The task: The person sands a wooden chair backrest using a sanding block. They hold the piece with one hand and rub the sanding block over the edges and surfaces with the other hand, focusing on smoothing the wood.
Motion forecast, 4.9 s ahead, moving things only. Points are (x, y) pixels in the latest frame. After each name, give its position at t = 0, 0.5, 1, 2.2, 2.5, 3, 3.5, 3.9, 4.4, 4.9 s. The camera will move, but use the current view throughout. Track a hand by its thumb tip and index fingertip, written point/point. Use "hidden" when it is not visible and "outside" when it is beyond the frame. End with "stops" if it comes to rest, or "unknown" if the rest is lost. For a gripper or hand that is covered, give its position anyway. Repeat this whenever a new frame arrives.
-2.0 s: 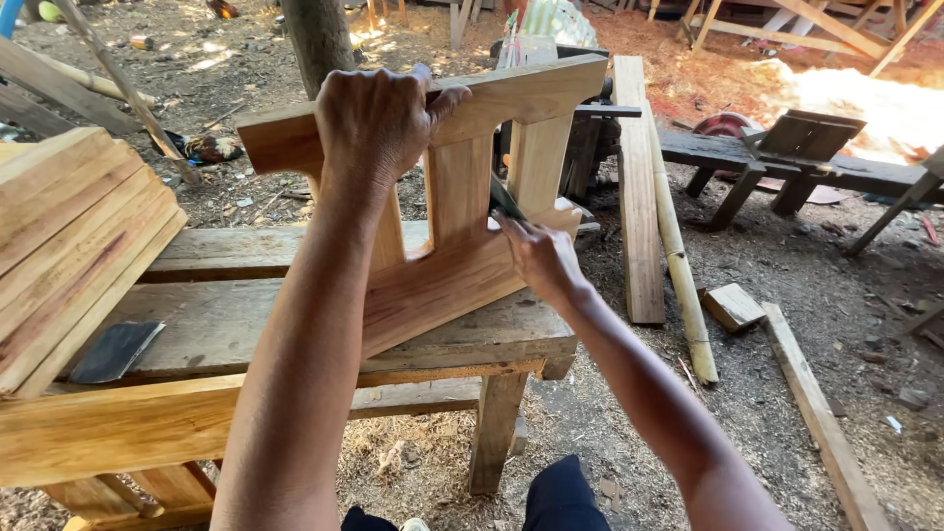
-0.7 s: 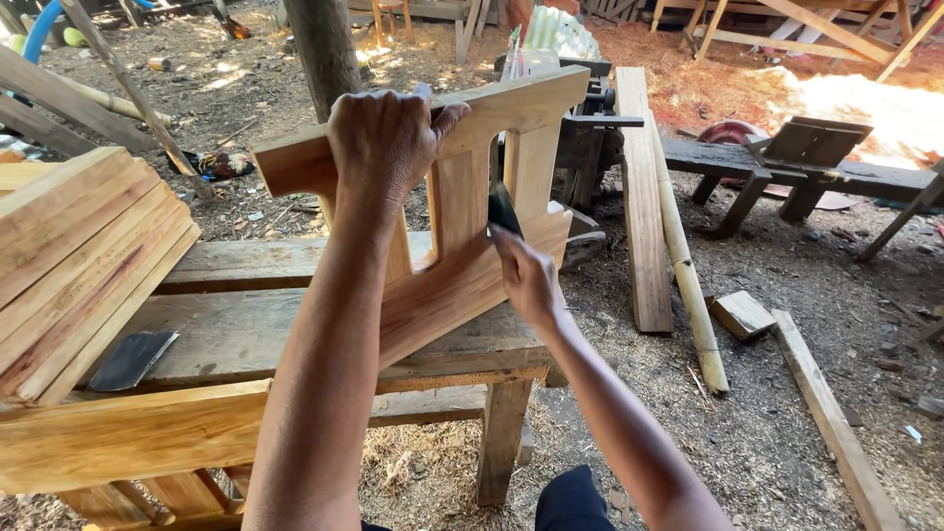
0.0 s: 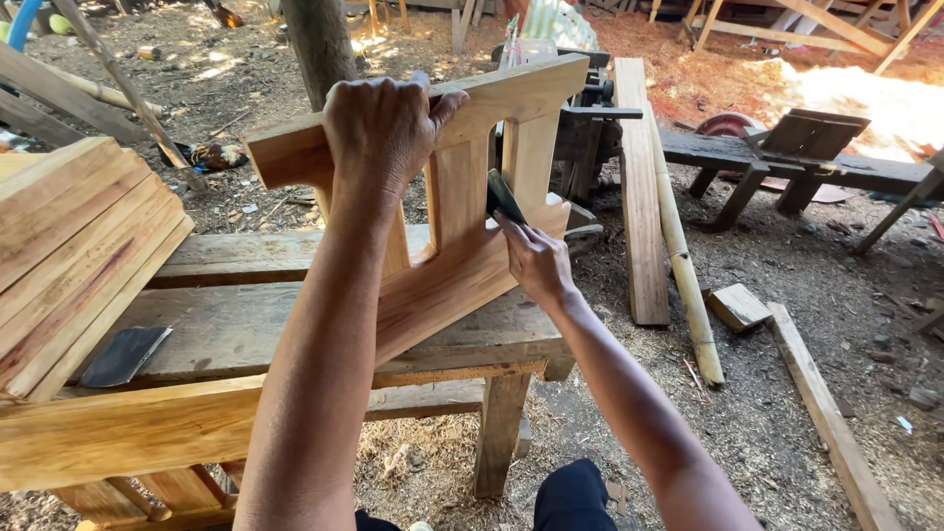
dark folded sandpaper block: (504, 202) (496, 202) (486, 201) (492, 205) (502, 241) (511, 214) (504, 235) (511, 233) (522, 247) (522, 247)
left hand: (464, 100)/(405, 115) (462, 100)/(405, 108) (464, 95)/(401, 115) (469, 106)/(406, 120) (471, 107)/(412, 120) (472, 109)/(407, 137) (468, 106)/(407, 118) (464, 104)/(404, 120) (470, 108)/(406, 130) (443, 130)/(397, 105)
right hand: (510, 232)/(496, 211) (501, 203)/(489, 195) (498, 223)/(494, 225) (495, 213)/(492, 220) (505, 239)/(499, 228) (512, 198)/(503, 187) (505, 227)/(494, 221) (496, 229)/(495, 204) (597, 122)/(606, 127) (503, 153)/(525, 75)

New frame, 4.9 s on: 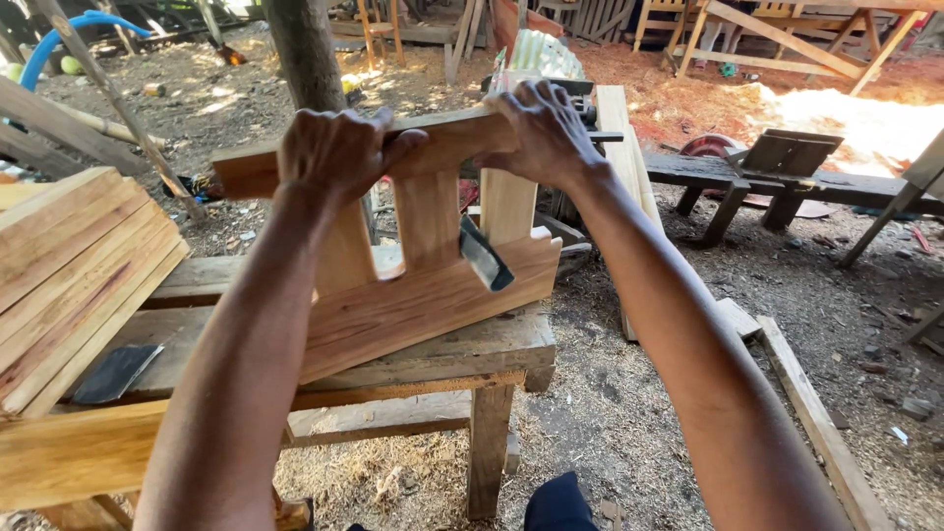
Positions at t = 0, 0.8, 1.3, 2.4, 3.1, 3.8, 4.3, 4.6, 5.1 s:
slatted wooden chair backrest: (426, 227) (350, 244) (357, 243) stops
dark folded sandpaper block: (484, 255) (436, 263) (409, 268) (409, 284) (424, 293) (428, 310) (436, 310) (432, 303) (406, 299)
left hand: (417, 149)/(379, 129) (466, 290)/(419, 263) (430, 308)/(409, 306) (414, 302)/(413, 266) (437, 301)/(409, 269) (424, 284)/(433, 289) (428, 289)/(436, 300) (427, 281)/(439, 296) (416, 304)/(407, 328)
right hand: (475, 169)/(494, 101) (400, 190)/(425, 104) (409, 186)/(428, 106) (409, 185)/(427, 103) (411, 186)/(426, 105) (413, 189)/(429, 114) (414, 187)/(432, 110) (415, 185)/(431, 109) (412, 187)/(427, 116)

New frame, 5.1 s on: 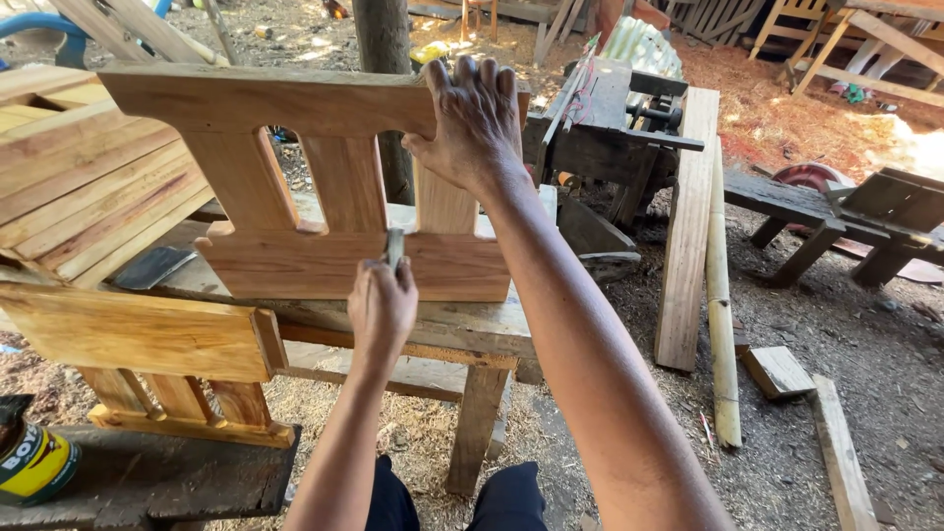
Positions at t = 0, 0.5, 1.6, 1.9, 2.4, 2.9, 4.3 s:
dark folded sandpaper block: (394, 254) (419, 271) (425, 270) (420, 269) (408, 290) (408, 244) (399, 239)
left hand: (406, 262)/(396, 284) (426, 249)/(433, 274) (426, 247)/(431, 267) (425, 247)/(430, 268) (422, 290)/(415, 283) (417, 246)/(406, 227) (391, 255)/(385, 219)

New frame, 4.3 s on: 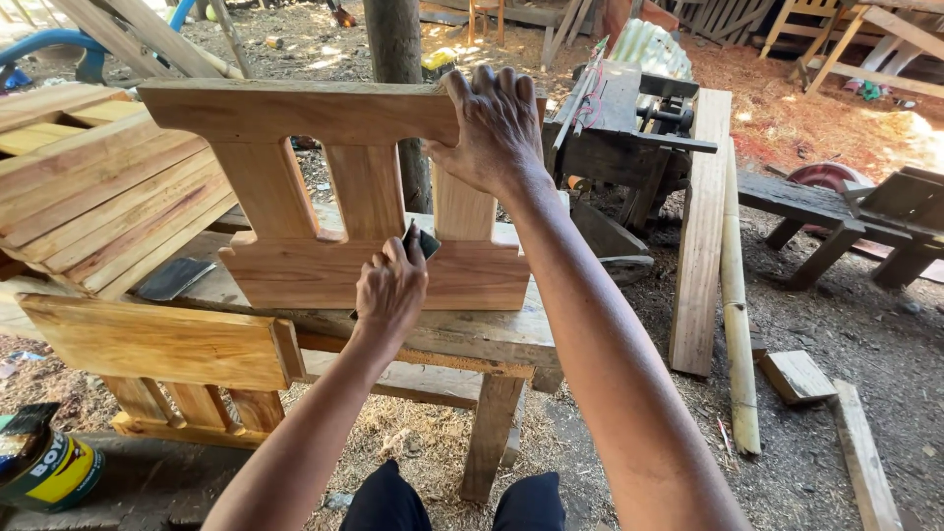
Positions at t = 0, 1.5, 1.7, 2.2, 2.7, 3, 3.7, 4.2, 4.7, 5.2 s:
dark folded sandpaper block: (416, 248) (413, 232) (412, 233) (413, 231) (405, 256) (404, 248) (427, 237) (332, 251) (345, 248) (344, 250)
left hand: (409, 264)/(402, 228) (418, 251)/(403, 250) (417, 256)/(403, 253) (415, 252)/(406, 247) (407, 274)/(396, 267) (418, 261)/(406, 261) (438, 244)/(440, 263) (339, 263)/(333, 254) (350, 248)/(357, 265) (352, 253)/(352, 260)
right hand: (427, 152)/(452, 75) (425, 149)/(451, 78) (427, 147)/(449, 74) (424, 151)/(452, 70) (422, 150)/(450, 73) (423, 151)/(451, 73) (429, 150)/(456, 77) (407, 125)/(456, 86) (415, 109)/(459, 85) (412, 104)/(459, 86)

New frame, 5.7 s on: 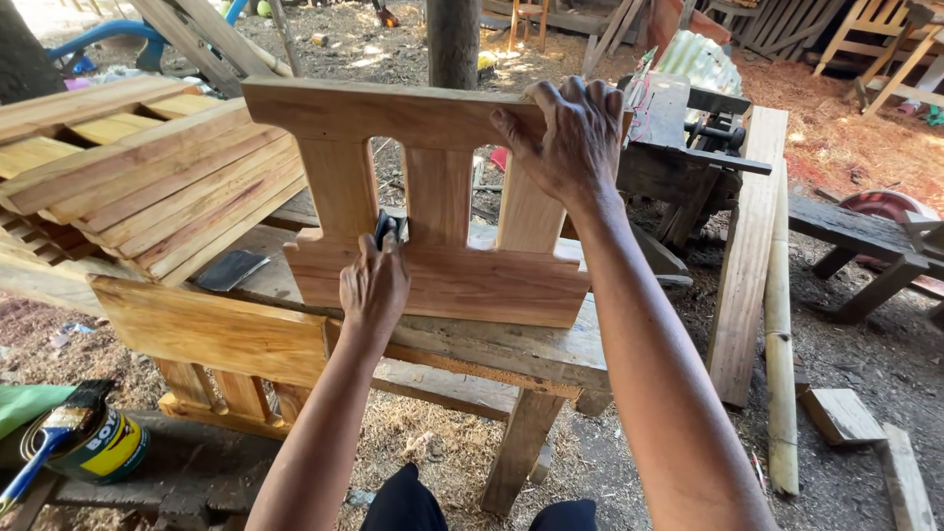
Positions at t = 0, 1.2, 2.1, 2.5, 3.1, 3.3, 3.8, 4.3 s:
dark folded sandpaper block: (389, 233) (385, 244) (391, 230) (392, 225) (391, 230) (374, 282) (385, 268) (376, 275)
left hand: (393, 253)/(383, 239) (375, 266)/(382, 240) (393, 257)/(384, 266) (398, 254)/(391, 260) (387, 248)/(385, 253) (389, 251)/(383, 265) (404, 250)/(394, 271) (401, 244)/(390, 264)

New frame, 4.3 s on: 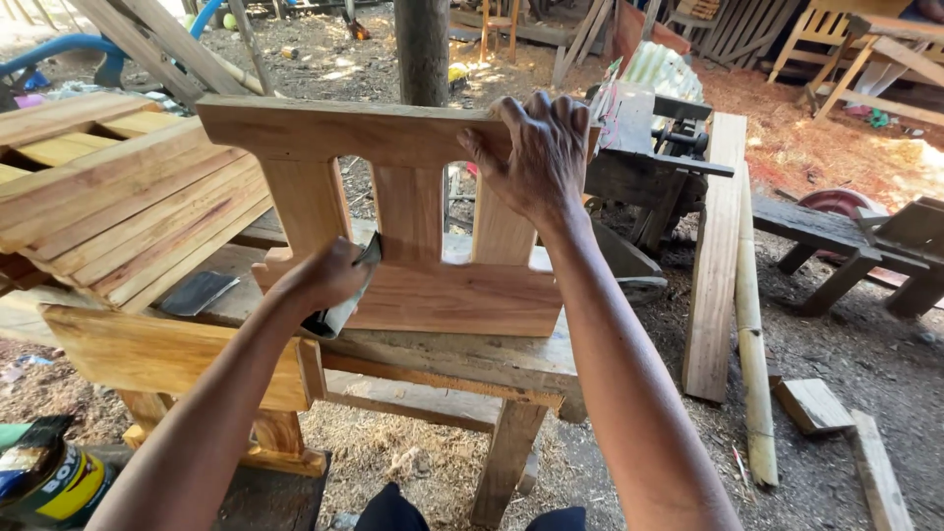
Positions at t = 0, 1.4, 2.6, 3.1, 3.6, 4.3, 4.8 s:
dark folded sandpaper block: (350, 289) (371, 252) (364, 284) (358, 251) (363, 262) stops
left hand: (375, 256)/(364, 277) (368, 269)/(363, 278) (368, 272)/(366, 283) (360, 275)/(360, 238) (337, 277)/(352, 249) (394, 282)/(379, 290) (381, 289)/(363, 253)

